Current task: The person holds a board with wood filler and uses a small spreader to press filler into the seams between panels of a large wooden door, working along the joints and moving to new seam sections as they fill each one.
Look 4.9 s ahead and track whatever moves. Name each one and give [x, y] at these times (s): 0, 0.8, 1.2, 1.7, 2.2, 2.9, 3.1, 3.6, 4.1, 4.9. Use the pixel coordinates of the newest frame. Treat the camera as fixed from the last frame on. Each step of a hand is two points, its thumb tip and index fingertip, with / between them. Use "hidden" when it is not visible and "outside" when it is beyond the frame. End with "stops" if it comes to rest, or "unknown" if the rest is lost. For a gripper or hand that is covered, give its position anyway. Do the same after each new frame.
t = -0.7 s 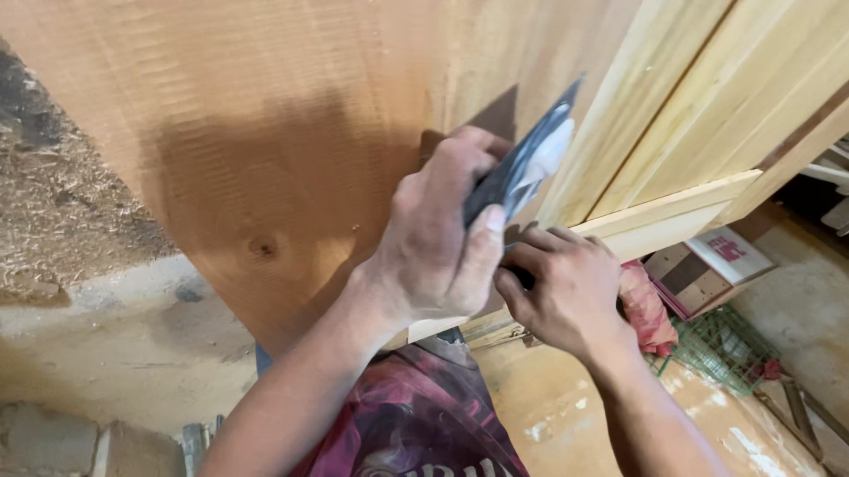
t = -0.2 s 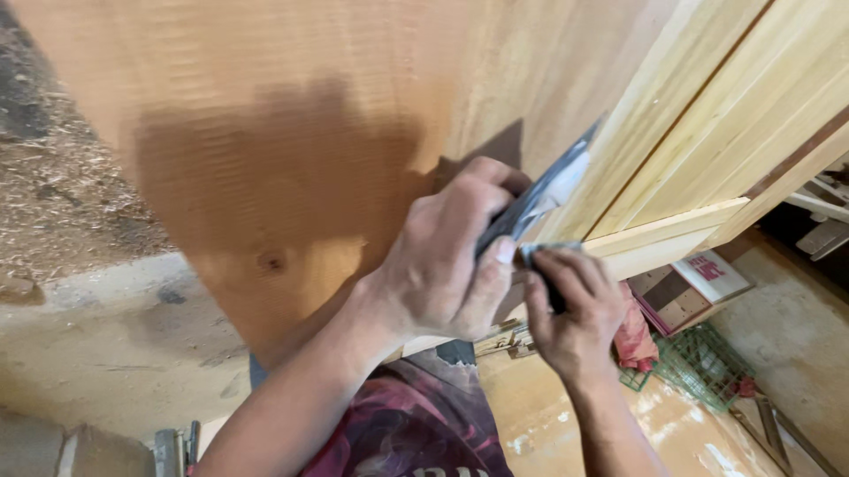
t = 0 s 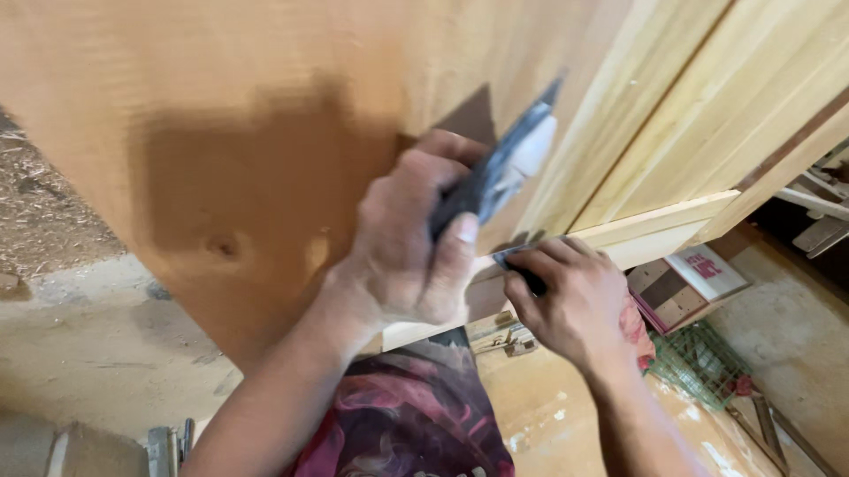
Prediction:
large dark metal plate with filler blob: [504, 166] [447, 156] [378, 198] [267, 242] [362, 237] [443, 223] [456, 216] [483, 213] [470, 226] [487, 251]
small dark metal spreader: [521, 266] [554, 268] [460, 287] [423, 304] [534, 251] [542, 273] [558, 286] [601, 316] [683, 266] [591, 298]
left hand: [473, 217]/[464, 176] [429, 220]/[385, 170] [347, 257]/[321, 218] [218, 305]/[204, 262] [317, 261]/[319, 214] [425, 254]/[408, 215] [427, 257]/[413, 213] [421, 228]/[417, 174] [405, 227]/[414, 186] [461, 239]/[458, 218]
right hand: [512, 278]/[512, 261] [537, 276]/[536, 256] [462, 300]/[454, 256] [455, 327]/[418, 298] [524, 290]/[511, 242] [551, 281]/[522, 251] [565, 293]/[538, 266] [582, 283]/[611, 279] [667, 288]/[675, 253] [604, 304]/[578, 283]

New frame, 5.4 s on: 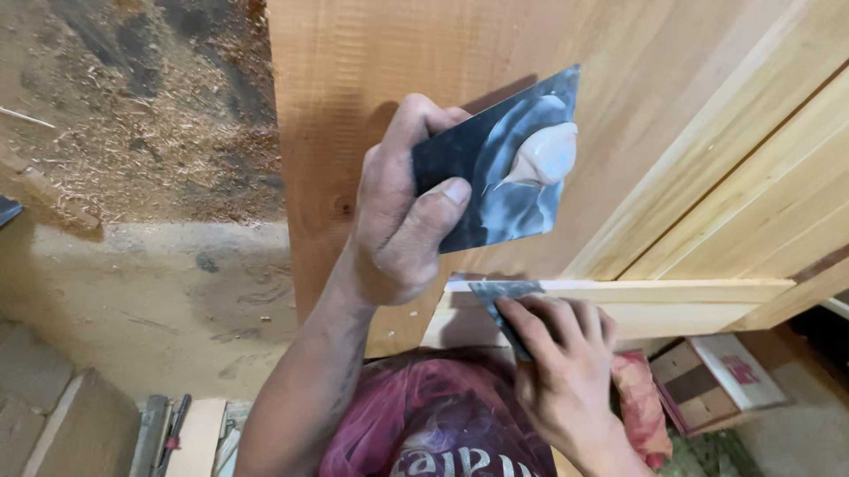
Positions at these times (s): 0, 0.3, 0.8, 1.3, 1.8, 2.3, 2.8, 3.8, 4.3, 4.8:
small dark metal spreader: [509, 310] [492, 302] [476, 310] [516, 299] [474, 308] [501, 294] [473, 309] [490, 266] [479, 272] [478, 292]
left hand: [460, 188]/[459, 144] [451, 198]/[448, 162] [446, 197]/[448, 159] [451, 198]/[458, 157] [449, 197]/[455, 145] [453, 196]/[448, 167] [448, 196]/[449, 149] [455, 194]/[452, 162] stops
right hand: [526, 345]/[505, 298] [501, 345]/[484, 291] [493, 344]/[470, 306] [532, 346]/[504, 284] [480, 349]/[459, 295] [515, 335]/[485, 284] [472, 348]/[460, 292] [514, 273]/[511, 264] [512, 296]/[494, 280] [507, 318]/[496, 302]

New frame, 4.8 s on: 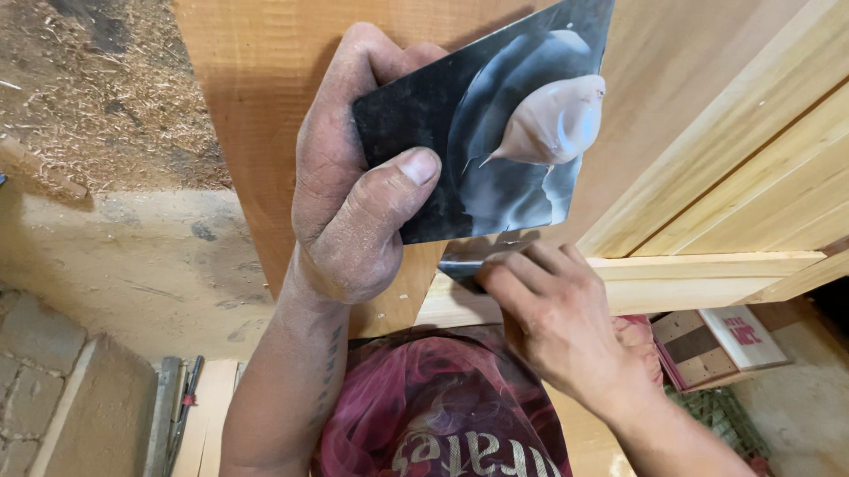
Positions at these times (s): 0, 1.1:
large dark metal plate with filler blob: [483, 130] [466, 125]
small dark metal spreader: [470, 272] [533, 283]
left hand: [417, 170]/[418, 125] [409, 162]/[390, 120]
right hand: [502, 301]/[489, 284] [563, 320]/[533, 281]

